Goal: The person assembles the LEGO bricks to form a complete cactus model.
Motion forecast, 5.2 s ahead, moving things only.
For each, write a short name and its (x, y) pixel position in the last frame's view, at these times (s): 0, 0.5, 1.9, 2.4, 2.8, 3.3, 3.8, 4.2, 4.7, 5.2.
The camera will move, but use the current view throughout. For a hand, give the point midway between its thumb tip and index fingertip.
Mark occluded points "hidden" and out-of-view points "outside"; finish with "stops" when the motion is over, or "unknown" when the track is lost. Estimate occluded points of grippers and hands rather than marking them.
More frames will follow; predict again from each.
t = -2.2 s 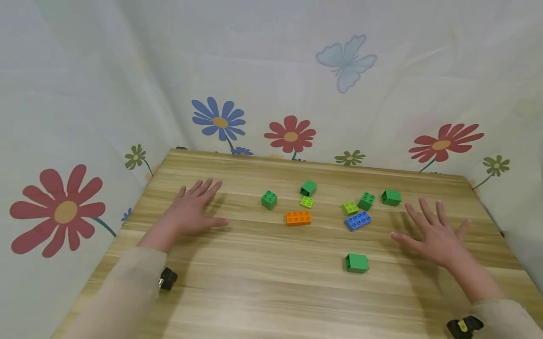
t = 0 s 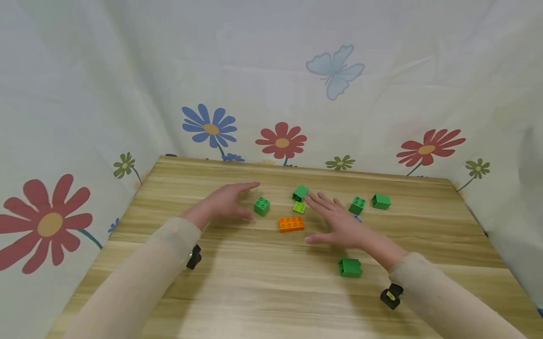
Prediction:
orange long brick: (291, 224) (291, 224) (291, 224) (291, 223) (290, 224) (290, 223) (291, 216) (284, 208) (277, 203) (273, 205)
left hand: (253, 199) (256, 202) (255, 209) (256, 209) stops
right hand: (300, 217) (293, 222) (288, 222) (287, 221) (287, 221) (284, 222) (285, 215) (278, 209) (270, 204) (267, 205)

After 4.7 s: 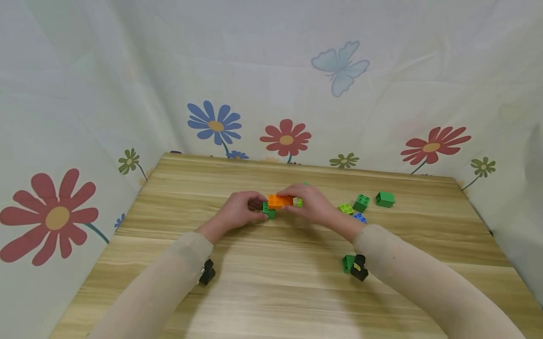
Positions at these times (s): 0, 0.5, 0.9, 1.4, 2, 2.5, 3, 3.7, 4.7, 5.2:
right hand: (275, 201) (271, 202) (270, 202) (269, 204) (269, 205) (270, 204) (292, 201) (303, 200) (300, 205) (298, 204)

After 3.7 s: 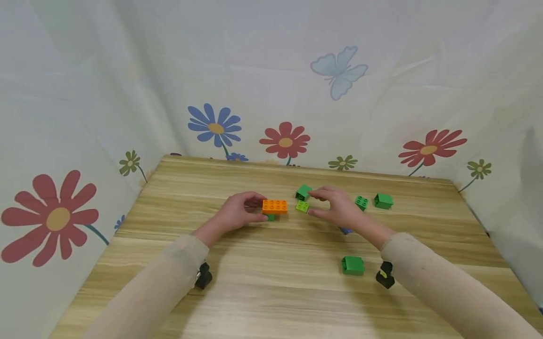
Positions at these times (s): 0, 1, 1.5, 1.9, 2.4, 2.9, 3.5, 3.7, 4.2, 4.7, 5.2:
lime green square brick: (302, 206) (302, 206) (303, 205) (303, 206) (303, 208) (300, 197) (279, 198) (275, 200) (270, 202) stops
right hand: (302, 202) (299, 206) (297, 205) (296, 206) (297, 207) (295, 198) (275, 198) (270, 200) (266, 202) stops

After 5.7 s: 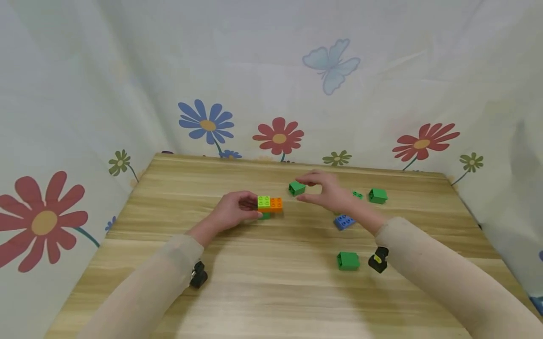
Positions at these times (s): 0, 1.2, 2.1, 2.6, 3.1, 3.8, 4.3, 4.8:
blue long brick: (344, 221) (347, 218) (346, 219) (344, 222) (345, 221) (339, 218) (320, 202) (294, 195)
right hand: (290, 190) (341, 212) (343, 217) (344, 219) (341, 218) (335, 216) (317, 203) (292, 195)

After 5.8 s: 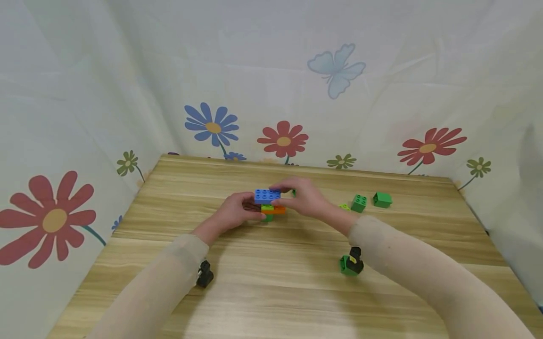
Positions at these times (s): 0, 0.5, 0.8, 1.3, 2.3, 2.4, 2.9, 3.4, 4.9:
left hand: (261, 208) (261, 208) (260, 208) (260, 208) (255, 208) (254, 207) (247, 202) stops
right hand: (266, 196) (262, 199) (260, 199) (260, 200) (259, 202) (259, 202) (259, 201) (260, 201) (293, 185)

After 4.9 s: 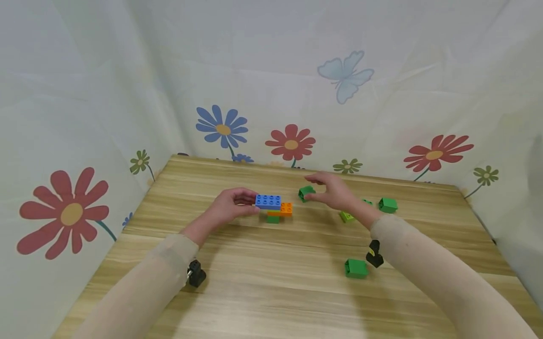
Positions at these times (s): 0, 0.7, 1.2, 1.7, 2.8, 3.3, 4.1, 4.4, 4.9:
green square brick: (306, 193) (306, 193) (307, 195) (306, 198) (307, 195) (313, 201) (315, 214) stops
right hand: (299, 187) (302, 189) (302, 192) (302, 195) (303, 192) (308, 199) (305, 212) (305, 211) (312, 209)

